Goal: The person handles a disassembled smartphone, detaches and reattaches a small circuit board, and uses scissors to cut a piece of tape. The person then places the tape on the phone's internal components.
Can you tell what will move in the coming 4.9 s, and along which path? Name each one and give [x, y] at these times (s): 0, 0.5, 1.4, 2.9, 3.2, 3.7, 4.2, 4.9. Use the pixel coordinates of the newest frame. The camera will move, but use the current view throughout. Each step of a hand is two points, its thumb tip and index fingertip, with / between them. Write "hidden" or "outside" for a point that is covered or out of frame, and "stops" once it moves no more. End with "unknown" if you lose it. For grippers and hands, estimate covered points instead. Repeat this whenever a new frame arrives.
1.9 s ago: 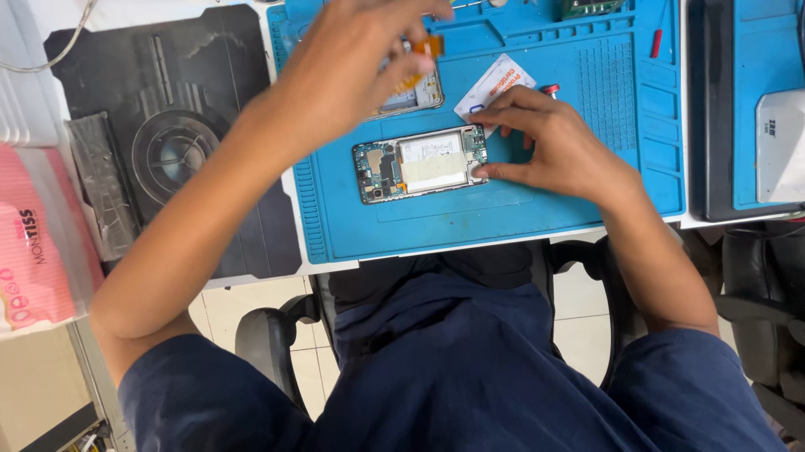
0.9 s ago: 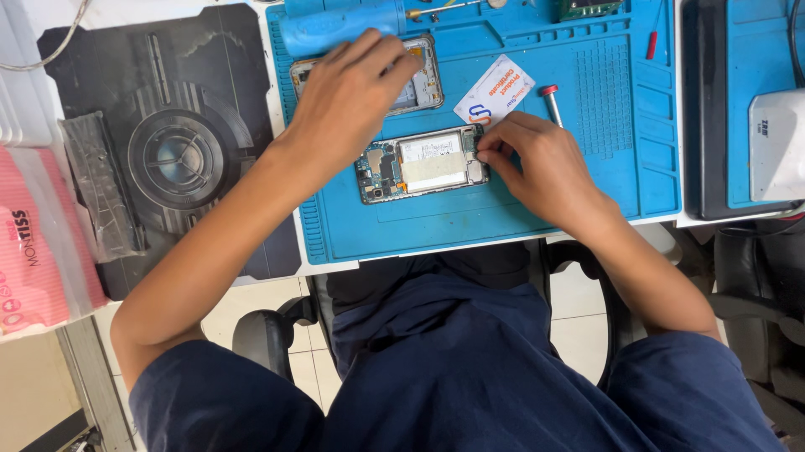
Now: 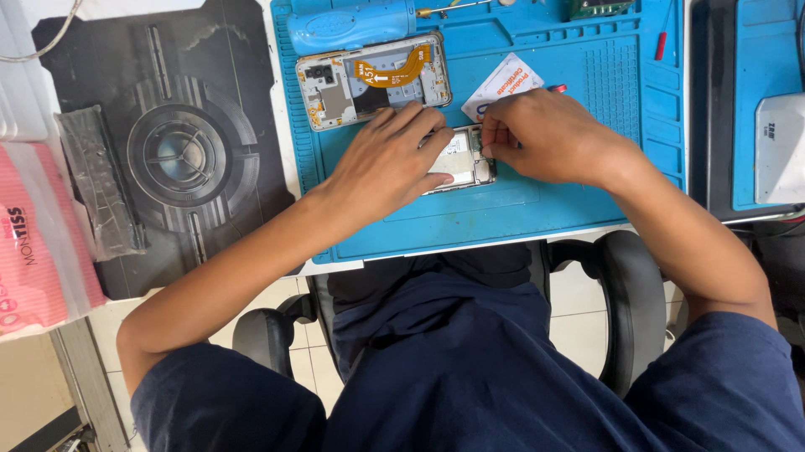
opened smartphone body: [434, 164] [442, 164] [458, 158] [467, 152] [471, 156] [466, 162] [461, 166] [462, 168]
small green circuit board: [482, 143] [487, 141] [494, 108] [495, 117] [497, 110] [480, 118] [471, 117] [469, 118]
left hand: [443, 183]/[441, 138] [458, 193]/[457, 110] [478, 151]/[458, 111] [481, 162]/[459, 113] [482, 149]/[459, 106] [458, 122]/[453, 98] [452, 120]/[434, 129] [454, 125]/[429, 132]
right hand: [502, 151]/[496, 148] [506, 145]/[505, 126] [507, 130]/[519, 104] [516, 119]/[530, 109] [510, 124]/[511, 89] [501, 136]/[494, 100] [492, 134]/[485, 103] [493, 129]/[486, 109]

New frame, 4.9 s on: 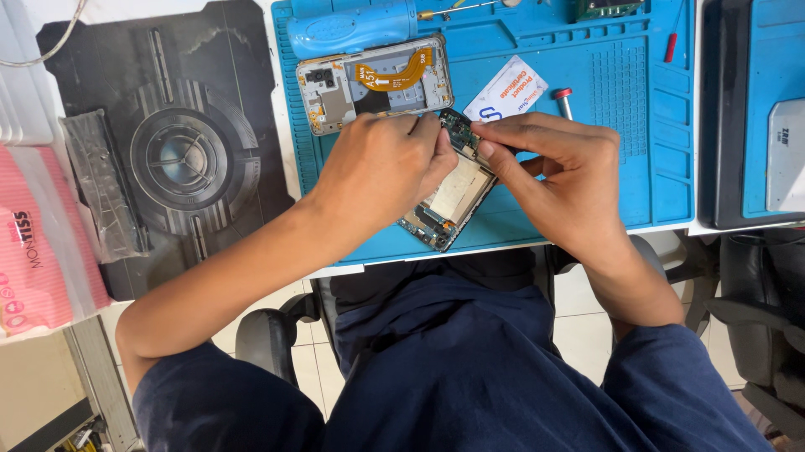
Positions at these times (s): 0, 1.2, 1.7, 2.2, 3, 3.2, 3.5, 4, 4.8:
left hand: [446, 138]/[421, 145] [414, 161]/[418, 152] [429, 136]/[415, 140] [433, 135]/[436, 113] [409, 121]/[412, 119] [411, 121]/[414, 120] [411, 109]/[412, 105] [415, 105]/[422, 91] [430, 117]/[422, 88]

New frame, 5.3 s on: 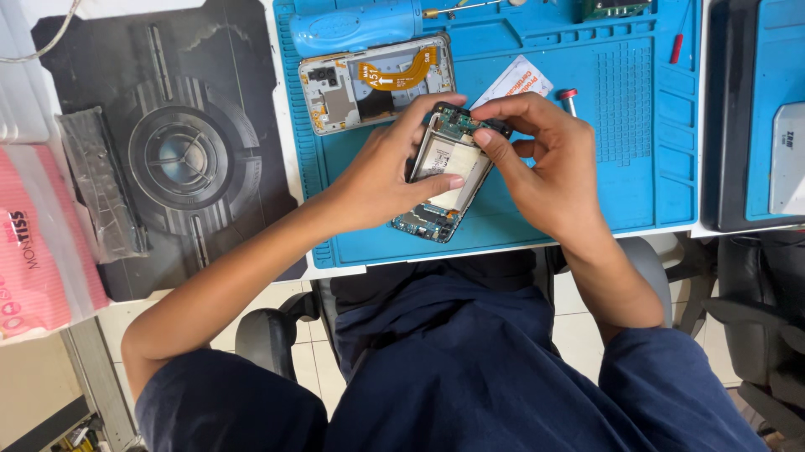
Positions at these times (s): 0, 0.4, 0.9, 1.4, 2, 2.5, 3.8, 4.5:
opened smartphone body: [447, 173] [447, 173] [446, 174] [447, 179] [448, 187] [445, 190] [474, 200] [479, 205]
small green circuit board: [458, 123] [458, 125] [461, 129] [461, 133] [467, 153] [464, 158] [460, 216] [462, 224]
left hand: [460, 184]/[464, 96] [463, 186]/[465, 94] [466, 188]/[468, 93] [457, 151]/[460, 101] [446, 147]/[471, 115] [441, 153]/[469, 124] [445, 203]/[492, 159] [451, 212]/[487, 168]
right hand: [479, 133]/[477, 112] [476, 130]/[482, 114] [476, 135]/[489, 120] [480, 147]/[492, 131] [478, 166]/[497, 162] [476, 174]/[497, 170] [479, 244]/[493, 249] [489, 250]/[497, 254]

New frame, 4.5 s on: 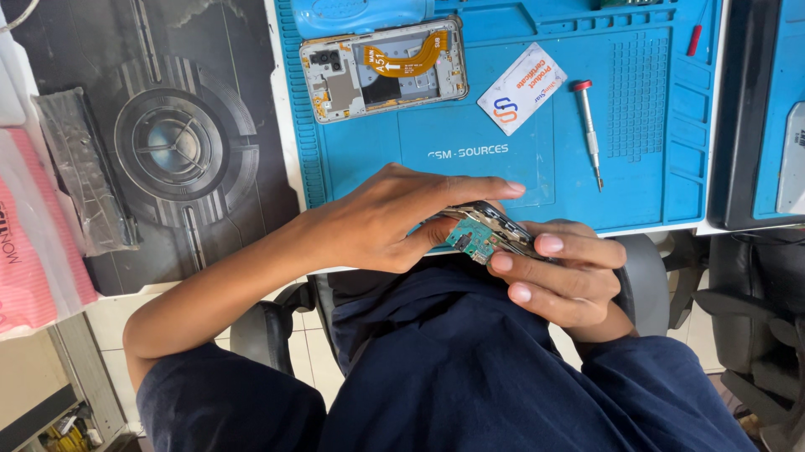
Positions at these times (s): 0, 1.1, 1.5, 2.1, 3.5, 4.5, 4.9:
opened smartphone body: [493, 223] [492, 231] [491, 231] [492, 233] [455, 240] [444, 211] [453, 201]
small green circuit board: [473, 240] [469, 245] [469, 245] [467, 246] [510, 170] [509, 146] [513, 156]
left hand: [462, 226]/[508, 191] [463, 233]/[498, 205] [463, 234]/[495, 207] [461, 234]/[493, 208] [475, 209]/[488, 85] [524, 180]/[509, 111] [499, 187]/[509, 111]
right hand: [500, 268]/[510, 278] [504, 271]/[507, 284] [502, 270]/[506, 283] [505, 278]/[503, 286] [536, 174]/[551, 156] [525, 165]/[543, 148] [528, 172]/[552, 150]

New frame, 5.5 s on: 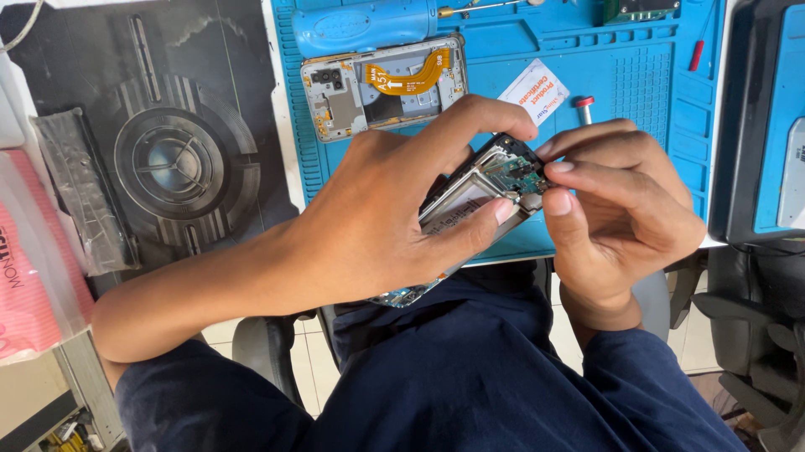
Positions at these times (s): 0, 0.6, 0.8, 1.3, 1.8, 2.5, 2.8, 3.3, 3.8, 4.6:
opened smartphone body: [459, 216] [458, 217] [457, 215] [471, 208] [480, 213] [523, 234] [523, 241] [525, 244] [522, 242] [518, 242]
small green circuit board: [521, 175] [520, 169] [520, 169] [524, 177] [524, 193] [499, 257] [495, 259] stops
left hand: [508, 210]/[522, 127] [517, 192]/[527, 119] [502, 192]/[516, 124] [506, 191]/[531, 126] [503, 205]/[538, 145] [488, 226]/[527, 207] [492, 225]/[520, 215] [496, 233]/[520, 215] [502, 234]/[523, 216] [500, 225]/[522, 219]
right hand: [543, 185]/[558, 162] [543, 185]/[560, 162] [543, 185]/[560, 162] [528, 196]/[576, 179] [525, 216]/[576, 210] [522, 261]/[545, 294] [516, 271]/[536, 299] [525, 285]/[538, 300] [528, 290]/[539, 297] [531, 303]/[539, 298]

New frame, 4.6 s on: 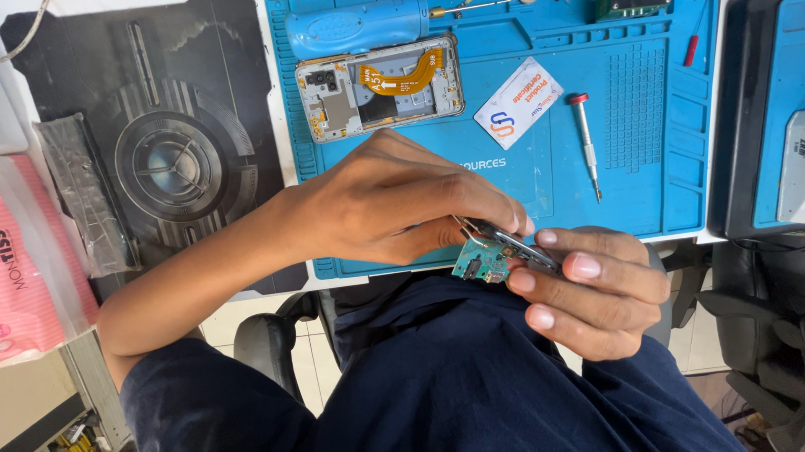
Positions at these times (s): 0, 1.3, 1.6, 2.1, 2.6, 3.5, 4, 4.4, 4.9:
opened smartphone body: [509, 242] [497, 208] [497, 207] [499, 211] [499, 214] [497, 217] stops
small green circuit board: [482, 261] [474, 230] [473, 229] [475, 233] [475, 237] [474, 239] stops
left hand: [491, 226]/[511, 219] [459, 191]/[495, 182] [454, 192]/[491, 179] [456, 192]/[492, 182] [452, 194]/[491, 188] [458, 200]/[492, 192] [457, 203]/[493, 193] [456, 199]/[491, 192] [451, 195]/[489, 195]
right hand: [525, 303]/[532, 297] [496, 233]/[587, 277] [498, 234]/[588, 284] [501, 236]/[600, 294] [502, 242]/[607, 305] [506, 247]/[605, 313] [506, 247]/[603, 311] [500, 247]/[598, 317] [505, 249]/[587, 329]

